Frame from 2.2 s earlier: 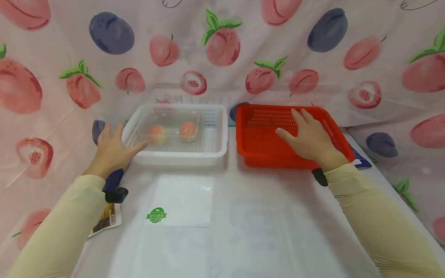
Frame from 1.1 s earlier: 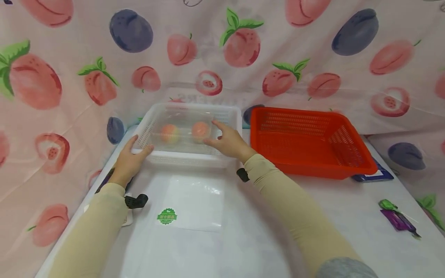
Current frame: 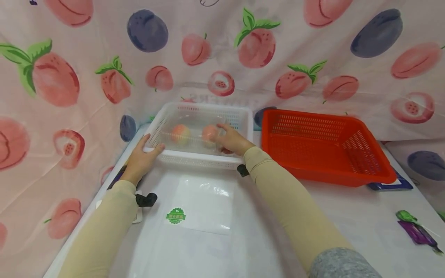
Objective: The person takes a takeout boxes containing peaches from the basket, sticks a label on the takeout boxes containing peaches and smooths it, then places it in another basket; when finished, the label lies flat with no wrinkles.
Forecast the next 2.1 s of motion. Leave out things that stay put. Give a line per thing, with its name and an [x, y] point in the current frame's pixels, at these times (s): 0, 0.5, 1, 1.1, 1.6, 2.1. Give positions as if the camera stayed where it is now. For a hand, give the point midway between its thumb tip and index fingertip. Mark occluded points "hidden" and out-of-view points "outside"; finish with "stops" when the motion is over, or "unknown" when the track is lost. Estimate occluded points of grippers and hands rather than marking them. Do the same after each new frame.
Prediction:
clear plastic takeout box with two peaches: [194, 130] [195, 128] [203, 118] [206, 115] [227, 111] [246, 124]
right hand: [214, 130] [213, 129] [226, 119] [229, 117] [257, 116] [283, 131]

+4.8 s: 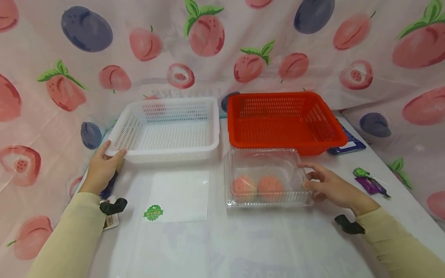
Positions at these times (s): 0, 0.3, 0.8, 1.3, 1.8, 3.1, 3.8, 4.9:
round green label sticker: [153, 212] [153, 212] [153, 212] [153, 212] [153, 212] [153, 212] [152, 210] [166, 190]
white glossy label backing sheet: [178, 196] [178, 196] [178, 196] [178, 196] [178, 196] [178, 196] [176, 196] [177, 165]
left hand: [119, 144] [118, 144] [115, 158] [137, 180] [146, 190] [150, 190] [156, 198] [167, 177]
right hand: [300, 174] [302, 173] [311, 166] [277, 168] [207, 205] [195, 218] [193, 217] [175, 194]

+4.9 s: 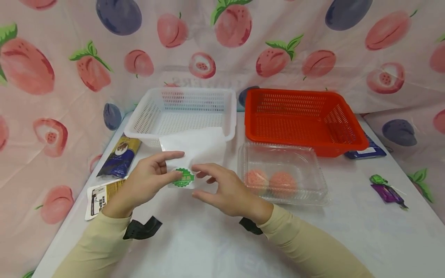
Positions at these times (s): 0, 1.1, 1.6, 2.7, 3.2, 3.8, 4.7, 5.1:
round green label sticker: [183, 178] [215, 165] [262, 157] [278, 162] [280, 162] stops
white glossy label backing sheet: [194, 154] [199, 158] [194, 165] [192, 180] stops
left hand: [186, 164] [184, 163] [177, 168] [176, 179] [176, 180] [178, 181] [178, 180] [176, 177]
right hand: [193, 182] [224, 166] [268, 159] [284, 163] [286, 162] [286, 164] [284, 164] [293, 163]

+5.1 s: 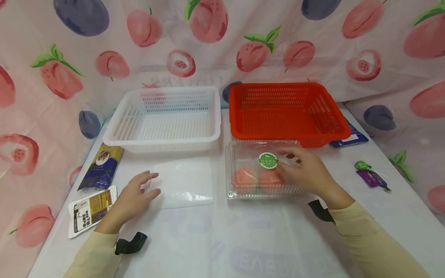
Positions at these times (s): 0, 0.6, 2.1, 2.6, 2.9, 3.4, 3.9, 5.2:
clear plastic takeout box with two peaches: [268, 169] [268, 169] [270, 173] [270, 171] [275, 155] [285, 122] [294, 94] [285, 107]
round green label sticker: [268, 161] [268, 161] [268, 164] [270, 161] [275, 145] [286, 111] [296, 83] [284, 99]
left hand: [162, 182] [195, 170] [236, 176] [234, 174] [236, 158] [244, 125] [249, 108] [244, 124]
right hand: [279, 158] [300, 157] [304, 169] [312, 169] [320, 156] [331, 122] [338, 91] [317, 101]

